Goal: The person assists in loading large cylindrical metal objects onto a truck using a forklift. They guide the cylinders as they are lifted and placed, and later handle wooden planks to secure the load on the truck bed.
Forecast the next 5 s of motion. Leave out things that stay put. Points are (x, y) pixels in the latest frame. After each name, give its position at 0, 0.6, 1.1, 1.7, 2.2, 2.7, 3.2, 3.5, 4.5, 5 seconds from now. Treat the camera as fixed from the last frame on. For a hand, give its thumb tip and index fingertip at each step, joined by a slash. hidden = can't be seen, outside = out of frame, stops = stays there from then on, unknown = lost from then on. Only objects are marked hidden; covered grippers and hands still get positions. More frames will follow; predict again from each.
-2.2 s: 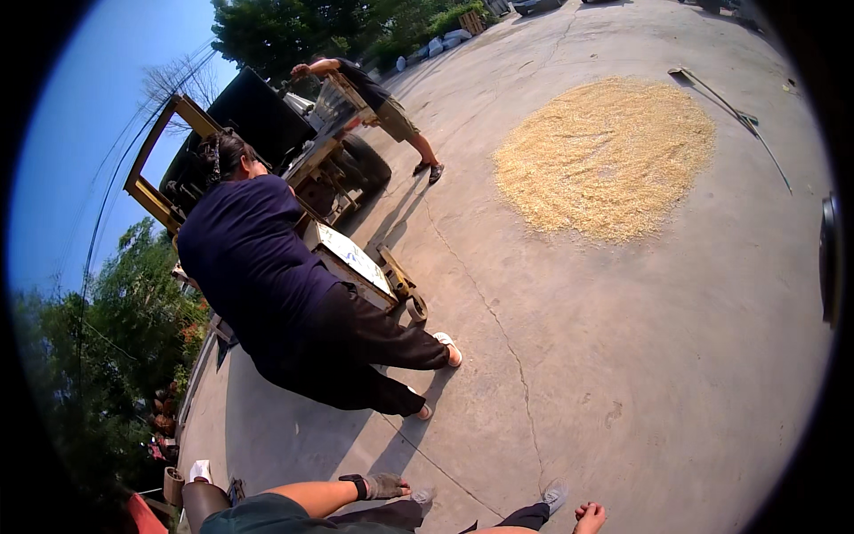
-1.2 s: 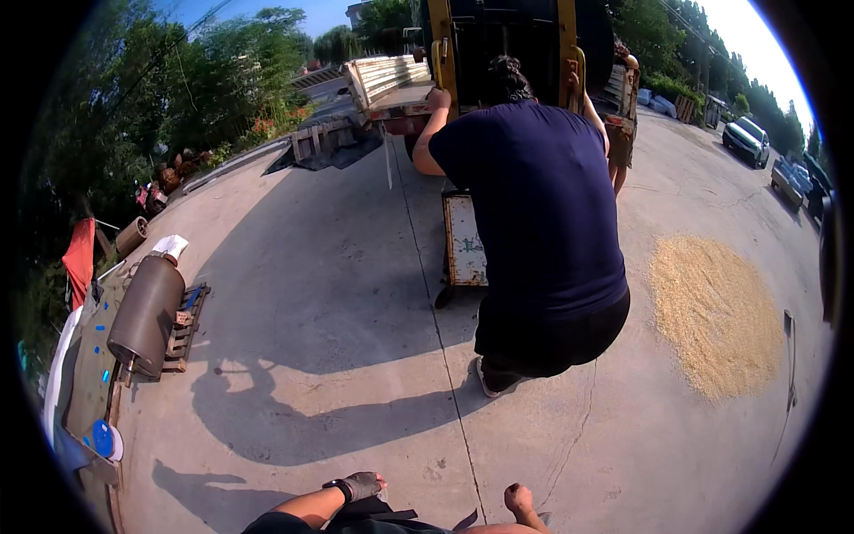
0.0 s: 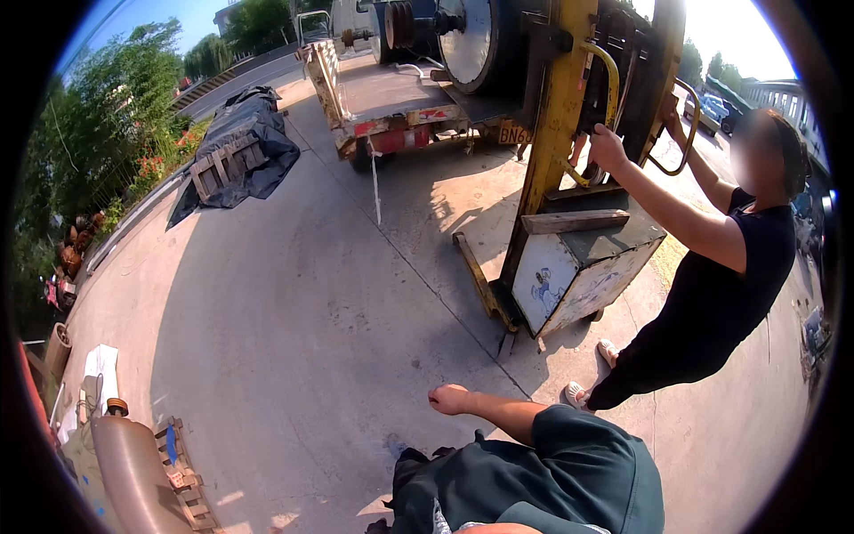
long wooden plank with holes: hidden hidden (421, 71) (421, 71) (431, 75) (420, 80) (409, 84) (416, 82) (371, 114) (370, 122)
left hand: (388, 513)/(390, 521) (301, 337)/(303, 340) (263, 233)/(261, 231) (360, 116)/(363, 107) (432, 89)/(429, 73) (432, 88)/(431, 74) (392, 104)/(391, 99) (403, 104)/(398, 89) (322, 174)/(314, 152) (348, 180)/(346, 184)
right hand: (430, 403)/(430, 401) (466, 257)/(470, 259) (413, 86)/(417, 82) (382, 16)/(401, 4) (382, 16)/(403, 1) (380, 16)/(396, 5) (375, 19)/(385, 12) (374, 16)/(382, 8) (386, 14)/(399, 2) (378, 16)/(387, 5)

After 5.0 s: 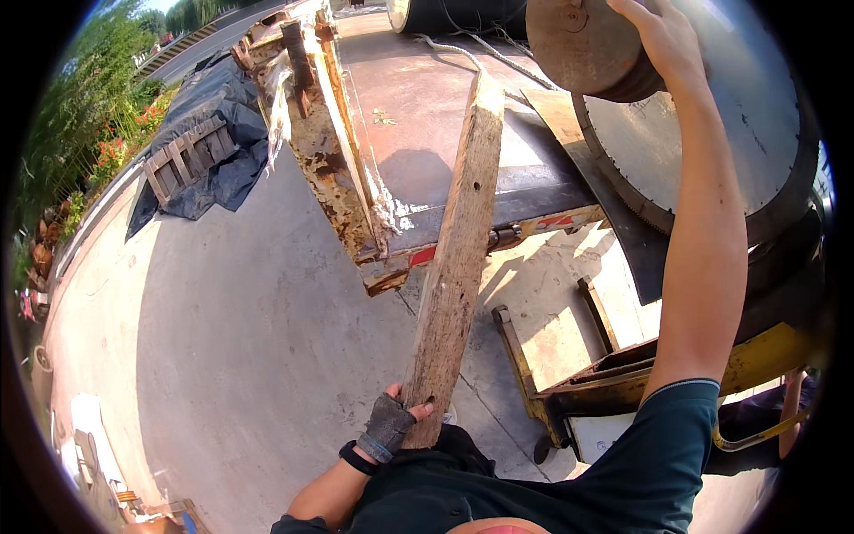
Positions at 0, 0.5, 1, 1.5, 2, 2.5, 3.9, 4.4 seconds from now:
long wooden plank with holes: (460, 247) (414, 290) (435, 259) (439, 211) (432, 204) stops
large black roller drum with rusty brown pulley: (687, 120) (715, 121) (719, 127) (715, 124) (702, 86) (689, 92) (652, 70) (650, 66)
left hand: (429, 406)/(416, 391) (412, 426)/(409, 411) (458, 348)/(457, 345) (478, 265)/(472, 264) (463, 281)/(438, 282) (349, 155)/(249, 135) (453, 301)/(430, 267) (392, 261)/(356, 244)

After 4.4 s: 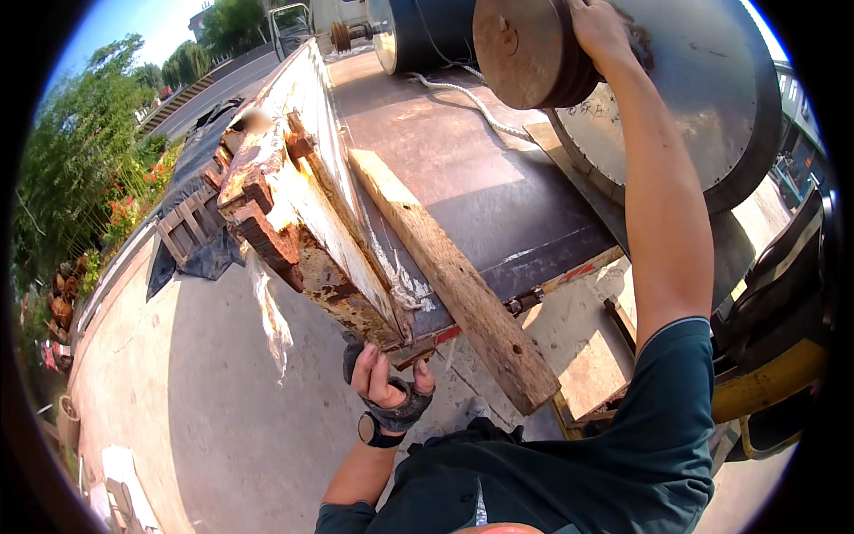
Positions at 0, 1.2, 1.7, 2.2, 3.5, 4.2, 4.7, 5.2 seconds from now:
long wooden plank with holes: (451, 278) (451, 278) (451, 278) (451, 278) (463, 284) (569, 490) outside outside
large black roller drum with rusty brown pulley: (660, 93) (653, 78) (645, 99) (629, 85) (707, 141) stops
left hand: (418, 362)/(380, 357) (376, 283)/(289, 272) (347, 279)/(272, 281) (342, 278)/(264, 277) (343, 256)/(270, 259) (513, 450)/(518, 459) outside outside
right hand: outside/(578, 4) (563, 2)/(561, 17) outside/(556, 19) outside/(541, 13) (476, 365)/(504, 312) outside outside outside

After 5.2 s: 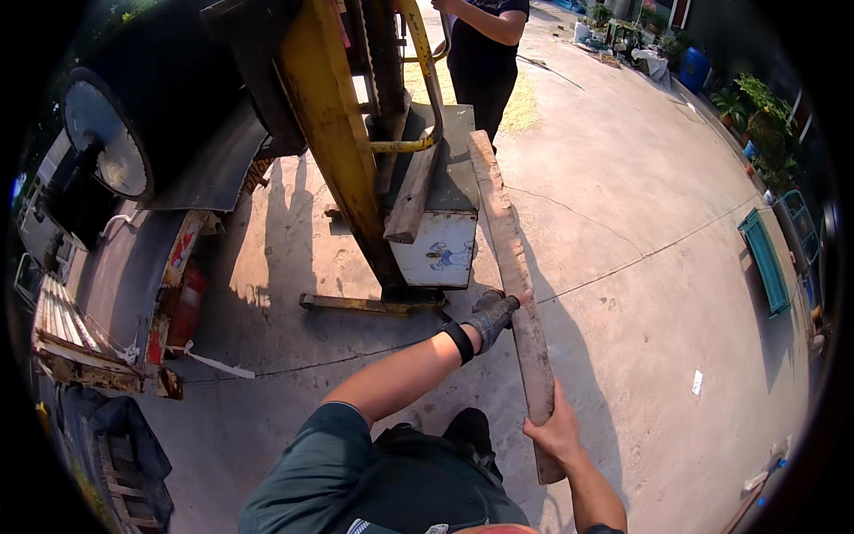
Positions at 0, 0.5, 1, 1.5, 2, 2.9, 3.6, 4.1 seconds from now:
long wooden plank with holes: (518, 294) (493, 215) (495, 207) (462, 186) (471, 172) (233, 263) hidden hidden
left hand: (531, 297)/(519, 303) (426, 429)/(420, 437) (437, 473)/(436, 483) (432, 471)/(430, 478) (526, 517)/(528, 511) (101, 374)/(77, 393) (80, 349)/(58, 355) (122, 410)/(105, 398)
right hand: (528, 421)/(557, 377) (505, 264)/(507, 245) (505, 259)/(510, 240) (467, 210)/(469, 204) (482, 174)/(491, 173) (101, 233)/(107, 232) unknown

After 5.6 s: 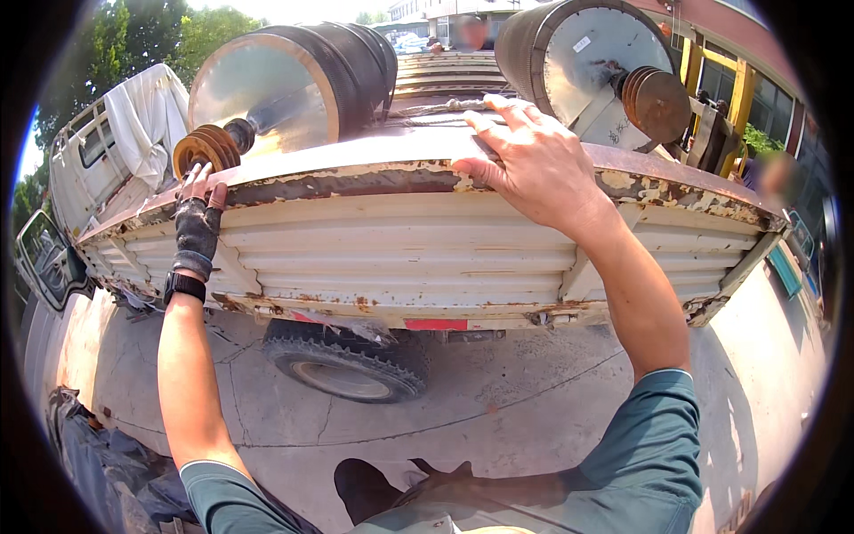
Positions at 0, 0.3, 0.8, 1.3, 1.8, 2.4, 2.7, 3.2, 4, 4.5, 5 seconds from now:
large black roller drum with rusty brown pulley: (587, 69) (587, 69) (587, 69) (587, 69) (587, 69) (587, 69) (587, 69) (587, 69) (437, 73) stops
left hand: (219, 189)/(204, 167) (224, 155)/(216, 171) (208, 155)/(218, 178) (209, 161)/(219, 179) (210, 161)/(223, 177) (205, 160)/(220, 179) (206, 162)/(218, 177) (212, 165)/(219, 174) (219, 183)/(222, 178) (218, 198)/(223, 182) (206, 185)/(221, 177)
right hand: (462, 162)/(477, 108) (554, 108)/(566, 82) (618, 129)/(637, 147) (617, 132)/(639, 164) (648, 129)/(653, 157) (663, 131)/(660, 150) (658, 132)/(659, 150) (415, 71)/(441, 62) (416, 115)/(424, 89) (420, 113)/(427, 87) (421, 109)/(428, 85)

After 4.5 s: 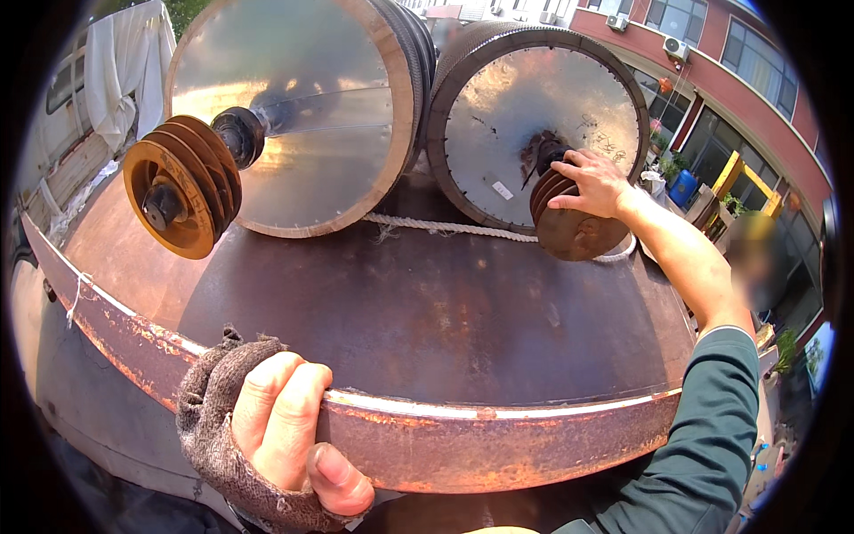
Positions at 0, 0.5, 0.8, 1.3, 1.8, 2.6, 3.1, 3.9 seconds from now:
large black roller drum with rusty brown pulley: (536, 133) (536, 132) (537, 130) (537, 130) (542, 141) (557, 131) stops
left hand: (346, 453)/(309, 372) (340, 473)/(316, 377) (322, 458)/(312, 378) (328, 467)/(311, 373) (332, 445)/(299, 354) (196, 295)/(211, 248) unknown
right hand: (555, 202)/(558, 161) (558, 200)/(561, 160) (560, 198)/(563, 160) (554, 199)/(558, 161) (561, 197)/(562, 162) (773, 370)/(782, 354) (662, 516)/(666, 512) (658, 497)/(657, 492)

